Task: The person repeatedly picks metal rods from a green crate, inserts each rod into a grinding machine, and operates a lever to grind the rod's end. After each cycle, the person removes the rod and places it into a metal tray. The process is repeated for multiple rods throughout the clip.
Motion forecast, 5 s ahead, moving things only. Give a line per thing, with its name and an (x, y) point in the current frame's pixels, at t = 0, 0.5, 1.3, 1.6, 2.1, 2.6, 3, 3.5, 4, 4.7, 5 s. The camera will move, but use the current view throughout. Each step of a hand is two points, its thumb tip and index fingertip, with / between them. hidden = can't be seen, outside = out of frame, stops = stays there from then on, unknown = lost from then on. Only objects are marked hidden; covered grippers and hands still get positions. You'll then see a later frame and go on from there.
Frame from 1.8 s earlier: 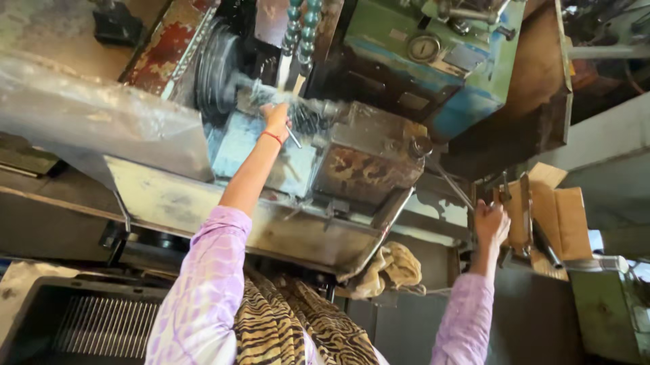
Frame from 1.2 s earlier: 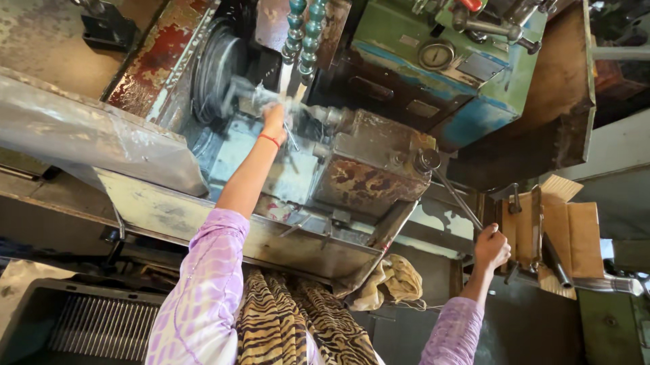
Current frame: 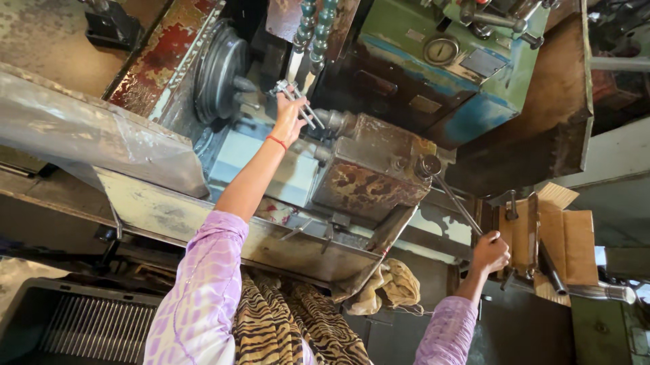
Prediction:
long steel lever: (459, 206) (459, 204) (467, 223) stops
steel rod: (302, 111) (281, 107) (283, 102) (235, 204) (87, 339) outside outside outside outside outside outside
steel rod: (308, 108) (289, 106) (284, 104) (284, 104) (284, 104) hidden hidden hidden hidden hidden hidden
ring-shaped metal clamp with screw: (281, 88) (258, 95) (253, 77) (222, 183) (42, 338) outside outside outside outside outside outside
ring-shaped metal clamp with screw: (290, 89) (267, 93) (234, 108) (214, 117) hidden hidden hidden hidden hidden hidden hidden
small steel gauge: (328, 237) (328, 237) (328, 237) (328, 237) (332, 230) (154, 339) outside outside outside (303, 285) (284, 285)
left hand: (308, 92)/(294, 80) (288, 94)/(268, 83) (276, 72)/(269, 76) (245, 187)/(241, 200) (61, 321)/(67, 334) outside outside outside outside outside outside
right hand: (501, 226)/(490, 237) (500, 222)/(492, 234) (427, 300)/(427, 313) (379, 338)/(370, 338) (290, 261)/(309, 263) outside outside outside outside (253, 323)/(270, 319) outside

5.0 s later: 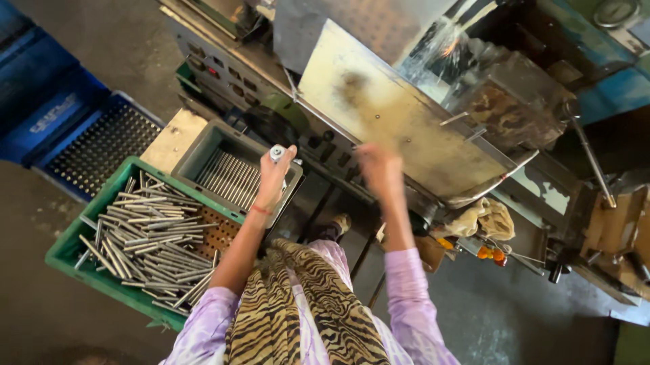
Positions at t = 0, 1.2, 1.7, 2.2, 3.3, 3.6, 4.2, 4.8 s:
steel rod: (280, 170) (275, 189) (276, 190) (256, 184) stops
steel rod: hidden hidden hidden (173, 214) (286, 206) (295, 213) (326, 205) (357, 195)
ring-shaped metal clamp with screw: (278, 154) (243, 168) (302, 142) (307, 172) (291, 189) (305, 206) (332, 192) (374, 167)
left hand: (293, 148)/(286, 160) (256, 153)/(259, 169) (262, 180)/(260, 171) (192, 204)/(190, 204) (300, 190)/(294, 177) (313, 221)/(304, 213) (351, 201)/(343, 193) (389, 173)/(384, 169)
right hand: (368, 158)/(364, 155) (265, 165)/(266, 161) (323, 153)/(324, 150) (323, 182)/(326, 178) (320, 198)/(316, 192) (333, 197)/(325, 213) (355, 211)/(357, 205) (394, 204)/(410, 212)

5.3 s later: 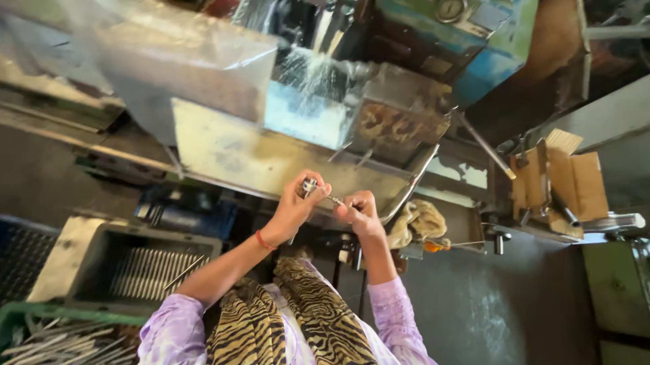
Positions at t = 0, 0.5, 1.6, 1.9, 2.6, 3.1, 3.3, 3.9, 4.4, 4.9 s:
long steel lever: (487, 148) (486, 128) (482, 129) (481, 126) (481, 126) (480, 131) (483, 133) (489, 141) stops
steel rod: hidden (335, 36) (338, 43) (352, 37) (336, 40) (328, 32) (329, 32) (343, 26) (242, 147) (163, 234)
steel rod: (299, 217) (332, 93) (327, 78) (335, 53) (328, 58) (323, 52) stops
ring-shaped metal clamp with screw: (309, 187) (334, 54) (331, 38) (324, 24) (322, 29) (314, 22) (314, 23) (303, 24) (290, 26) hidden
ring-shaped metal clamp with screw: hidden hidden (320, 29) (339, 22) (316, 31) (306, 28) (307, 27) outside (240, 146) (156, 224)
small steel gauge: (365, 158) (365, 158) (365, 158) (365, 158) (365, 158) (365, 158) (365, 158) (365, 158) (365, 158) (349, 154)
left hand: (327, 188)/(322, 188) (352, 43)/(341, 43) (341, 19)/(333, 18) (349, 19)/(337, 13) (341, 23)/(325, 20) (333, 15)/(314, 14) (334, 14)/(313, 13) (344, 1)/(338, 7) (256, 143)/(253, 157) (146, 214)/(160, 208)
right hand: (341, 208)/(353, 219) (512, 117)/(520, 129) (515, 119)/(513, 139) (518, 116)/(514, 135) (518, 116)/(514, 134) (509, 124)/(506, 141) (515, 125)/(510, 141) (429, 212)/(425, 218) (432, 176)/(430, 175) (329, 155)/(334, 161)

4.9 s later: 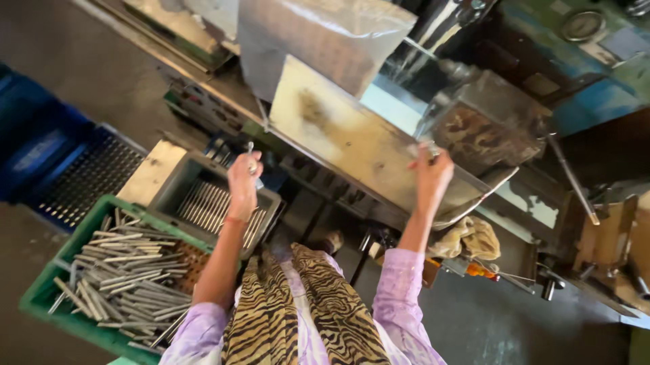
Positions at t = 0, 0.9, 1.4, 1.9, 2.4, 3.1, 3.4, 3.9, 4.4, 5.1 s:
steel rod: (254, 174) (245, 229) (265, 232) (230, 208) (241, 221) (211, 262) (202, 253) (222, 252) hidden hidden
ring-shaped metal clamp with screw: (251, 164) (217, 228) (238, 224) (202, 203) (240, 211) (212, 252) (194, 241) (263, 214) (289, 235) (282, 246)
small steel gauge: (431, 152) (276, 211) (284, 213) (418, 184) (445, 167) stops
left hand: (246, 153)/(257, 152) (218, 210)/(222, 202) (244, 209)/(234, 215) (194, 190)/(199, 197) (260, 206)/(252, 219) (228, 242)/(214, 257) (209, 223)/(210, 239) (231, 240)/(231, 227) (146, 279)/(143, 270) (161, 287)/(162, 283)
right hand: (422, 146)/(422, 154) (264, 213)/(271, 221) (265, 220)/(272, 227) (404, 185)/(407, 192) (317, 210)/(312, 212) (247, 234)/(240, 238) (217, 239)/(222, 230) (280, 229)/(286, 222) (300, 247)/(305, 242) (294, 257)/(300, 250)

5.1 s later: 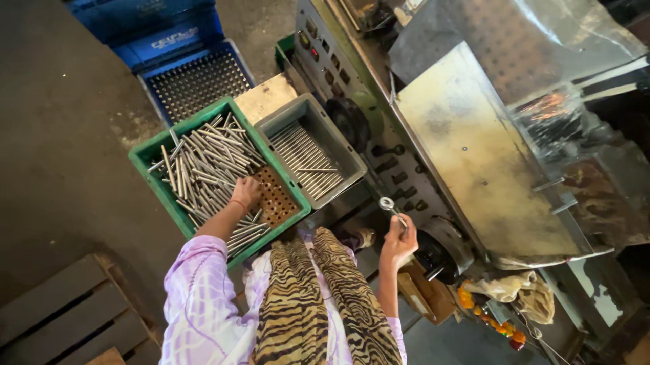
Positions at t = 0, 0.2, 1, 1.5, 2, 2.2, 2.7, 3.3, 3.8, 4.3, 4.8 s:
steel rod: hidden (237, 175) (312, 174) (364, 209) (371, 215) (388, 199) (394, 203) (428, 203) (493, 193) (562, 178) (567, 117)
ring-shaped metal clamp with screw: (386, 204) (382, 203) (375, 197) (388, 188) (381, 217) (397, 193) (421, 190) (446, 199) (511, 188) (607, 170) (581, 92)
left hand: (261, 190)/(261, 188) (257, 198)/(255, 195) (328, 183)/(321, 189) (390, 208)/(401, 186) (391, 234)/(401, 218) (425, 211)/(425, 199) (454, 211)/(454, 202) (495, 214)/(500, 199) (575, 201)/(574, 190) outside outside/(647, 75)
right hand: (394, 218)/(400, 215) (392, 218)/(397, 215) (390, 216)/(394, 212) (412, 215)/(411, 208) (413, 223)/(400, 226) (434, 221)/(419, 224) (445, 216)/(454, 217) (483, 230)/(481, 228) (558, 227)/(561, 238) outside outside

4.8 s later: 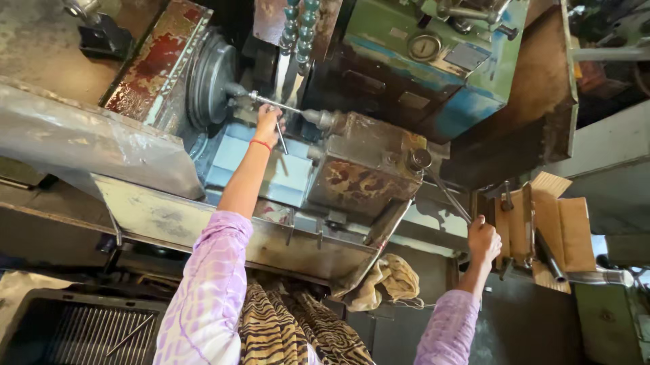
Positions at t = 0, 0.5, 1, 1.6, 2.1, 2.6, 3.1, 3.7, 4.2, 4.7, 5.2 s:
steel rod: (278, 105) (280, 118) (268, 107) (266, 111) (229, 192) (92, 317) outside outside outside outside outside
steel rod: (280, 136) (273, 118) (277, 105) (278, 106) (270, 110) (270, 110) hidden hidden hidden hidden hidden
ring-shaped metal clamp with screw: (254, 96) (261, 100) (243, 100) (242, 103) (228, 166) (99, 296) outside outside outside outside (196, 345)
ring-shaped metal clamp with screw: (270, 109) (255, 102) (253, 97) (251, 97) (241, 100) (241, 100) hidden hidden hidden hidden hidden
left hand: (285, 99)/(276, 89) (282, 95)/(267, 87) (274, 90)/(254, 83) (267, 86)/(253, 86) (235, 176)/(233, 190) (92, 313)/(70, 324) outside outside outside outside outside
right hand: (480, 211)/(478, 225) (486, 210)/(482, 221) (478, 216)/(475, 227) (475, 237)/(499, 242) (382, 317)/(375, 314) (221, 313)/(222, 308) outside outside outside outside outside

